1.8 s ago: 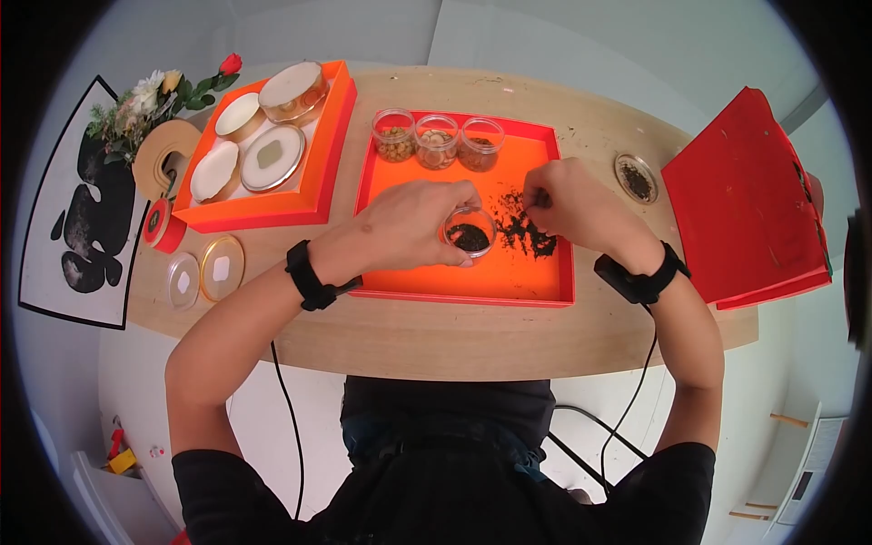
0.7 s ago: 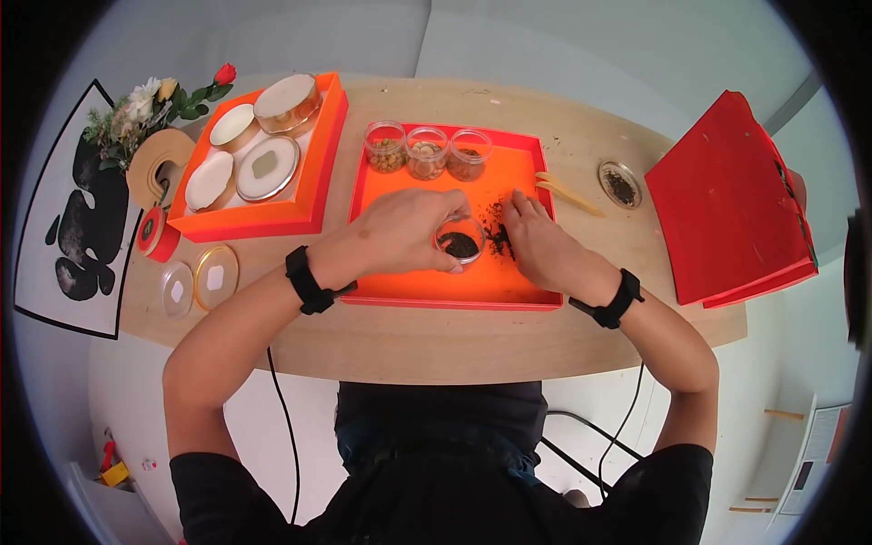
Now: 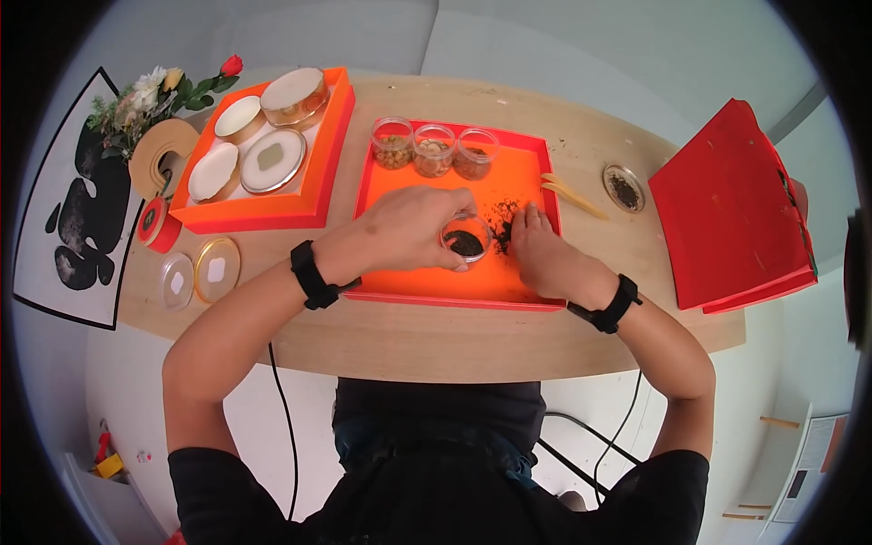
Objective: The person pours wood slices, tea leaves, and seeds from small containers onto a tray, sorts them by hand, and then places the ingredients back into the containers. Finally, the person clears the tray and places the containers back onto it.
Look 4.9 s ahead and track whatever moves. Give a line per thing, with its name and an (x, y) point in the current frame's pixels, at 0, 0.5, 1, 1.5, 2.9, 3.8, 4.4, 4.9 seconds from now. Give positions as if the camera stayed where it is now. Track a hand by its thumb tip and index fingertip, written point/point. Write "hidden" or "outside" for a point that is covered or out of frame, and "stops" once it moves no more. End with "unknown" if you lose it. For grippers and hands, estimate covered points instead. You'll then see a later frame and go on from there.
loose dark tea leaves: (503, 232) (500, 229) (501, 231) (518, 238) (517, 249) (510, 236) (518, 238) (484, 219)
right hand: (528, 255)/(524, 213) (521, 269)/(516, 219) (518, 258)/(520, 214) (541, 235)/(532, 219) (492, 225)/(488, 215) (509, 244)/(517, 219) (523, 221)/(523, 218) (478, 232)/(474, 231)

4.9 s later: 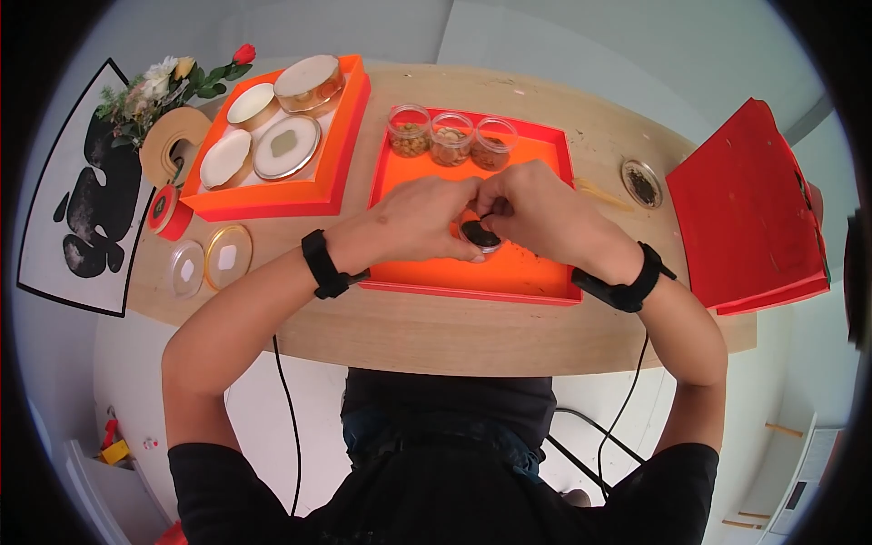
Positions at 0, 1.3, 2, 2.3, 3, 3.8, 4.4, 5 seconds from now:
loose dark tea leaves: (501, 208) (526, 229) (528, 228) (539, 243) (537, 237) (527, 230) stops
right hand: (495, 222)/(491, 221) (532, 230)/(535, 222) (543, 222)/(544, 220) (514, 214)/(516, 209) (524, 211)/(527, 204) (549, 228)/(552, 230) (553, 226)/(554, 225) (555, 224)/(549, 218)

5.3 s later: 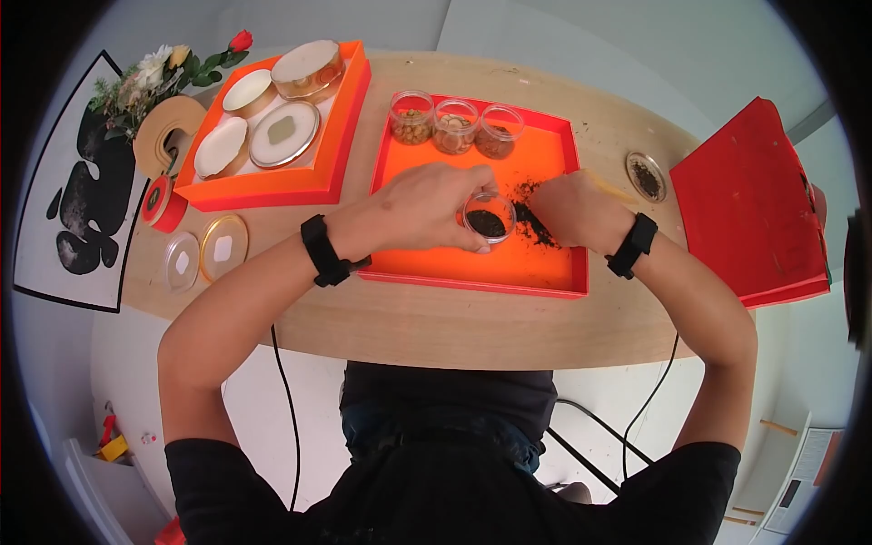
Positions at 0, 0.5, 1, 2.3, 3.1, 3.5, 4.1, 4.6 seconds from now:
loose dark tea leaves: (533, 223) (533, 223) (536, 223) (529, 215) (534, 214) (511, 196) (531, 213) (526, 220)
right hand: (562, 223)/(562, 222) (567, 225)/(562, 219) (567, 224)/(560, 218) (534, 235)/(535, 200) (553, 203)/(552, 200) (505, 213)/(503, 203) (555, 208)/(548, 202) (519, 213)/(528, 205)

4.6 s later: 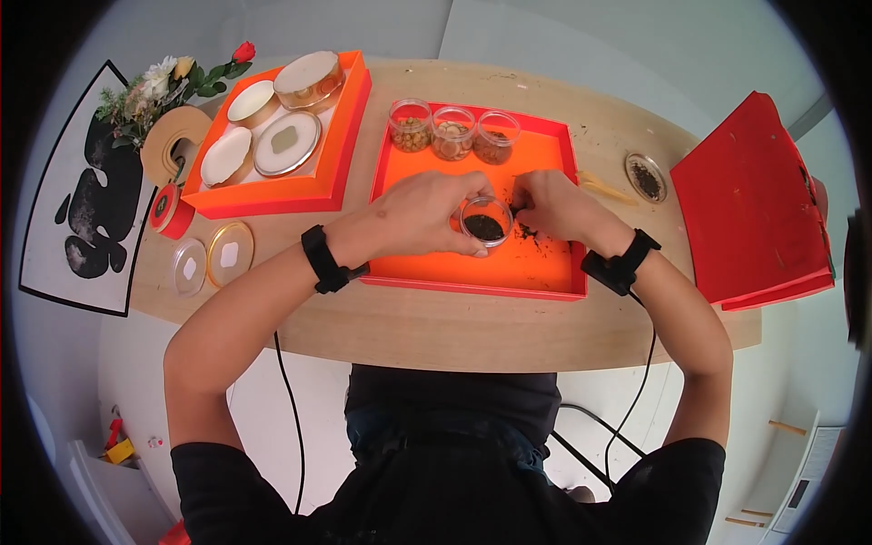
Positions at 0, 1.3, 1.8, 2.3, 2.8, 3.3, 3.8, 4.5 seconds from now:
right hand: (517, 216)/(526, 208) (512, 201)/(508, 199) (539, 189)/(532, 188) (534, 232)/(532, 214) (536, 223)/(535, 222) (518, 206)/(515, 199) (541, 218)/(537, 210) (547, 230)/(542, 209)

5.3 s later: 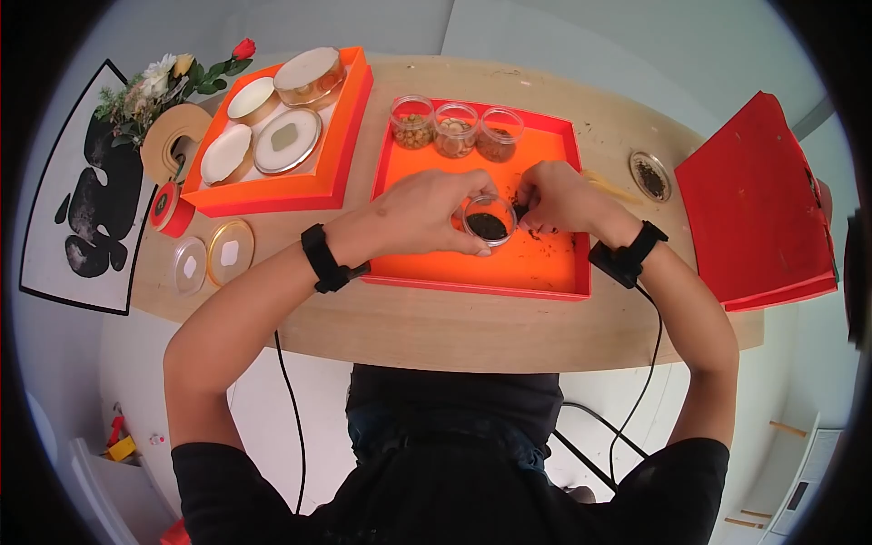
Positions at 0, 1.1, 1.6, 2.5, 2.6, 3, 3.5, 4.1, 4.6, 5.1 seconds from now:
loose dark tea leaves: (525, 215) (533, 237) (531, 214) (527, 216) (527, 216) (530, 216) (535, 235) (529, 211) (527, 213) (542, 228)
right hand: (527, 225)/(531, 210) (504, 214)/(507, 212) (542, 236)/(546, 208) (524, 218)/(521, 206) (525, 218)/(522, 209) (536, 209)/(536, 206) (501, 214)/(503, 211) (535, 222)/(534, 199) (535, 214)/(538, 216) (517, 206)/(517, 207)

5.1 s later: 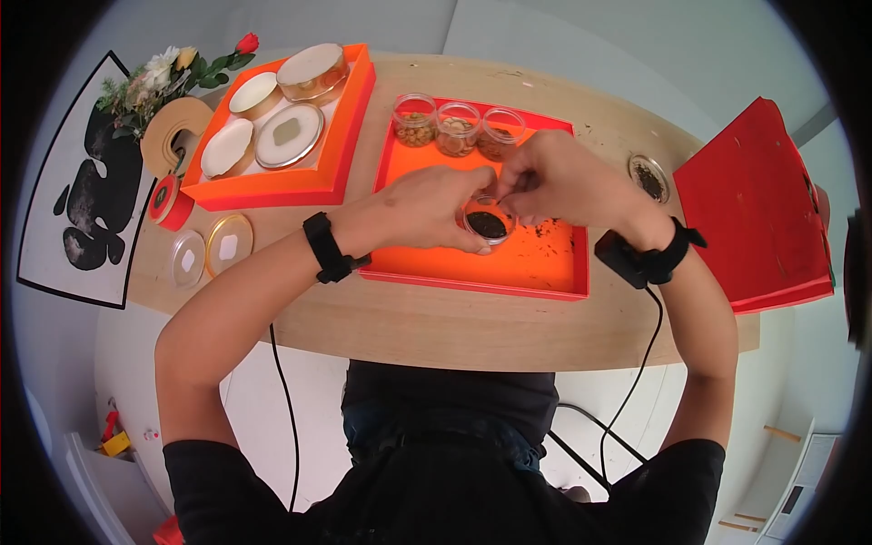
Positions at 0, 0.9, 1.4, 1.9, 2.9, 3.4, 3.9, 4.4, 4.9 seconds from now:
small clear jar of dark tea leaves: (488, 221) (489, 219) (488, 220) (489, 220) (488, 220) (489, 219) (486, 223) (498, 229) (466, 343)
loose dark tea leaves: (542, 228) (529, 218) (533, 227) (530, 215) (529, 216) (529, 215) (534, 215) stops
left hand: (484, 251)/(487, 198) (485, 250)/(486, 200) (484, 251)/(485, 201) (484, 250)/(485, 200) (484, 251)/(485, 199) (484, 251)/(485, 198) (486, 250)/(483, 200) (490, 268)/(501, 205) (454, 371)/(474, 325)
right hand: (518, 205)/(518, 206) (536, 207)/(538, 212) (520, 207)/(530, 204) (531, 200)/(539, 202) (530, 216)/(539, 204) (537, 197)/(543, 200) (502, 215)/(510, 212) (526, 158)/(529, 139) (567, 165)/(571, 148)

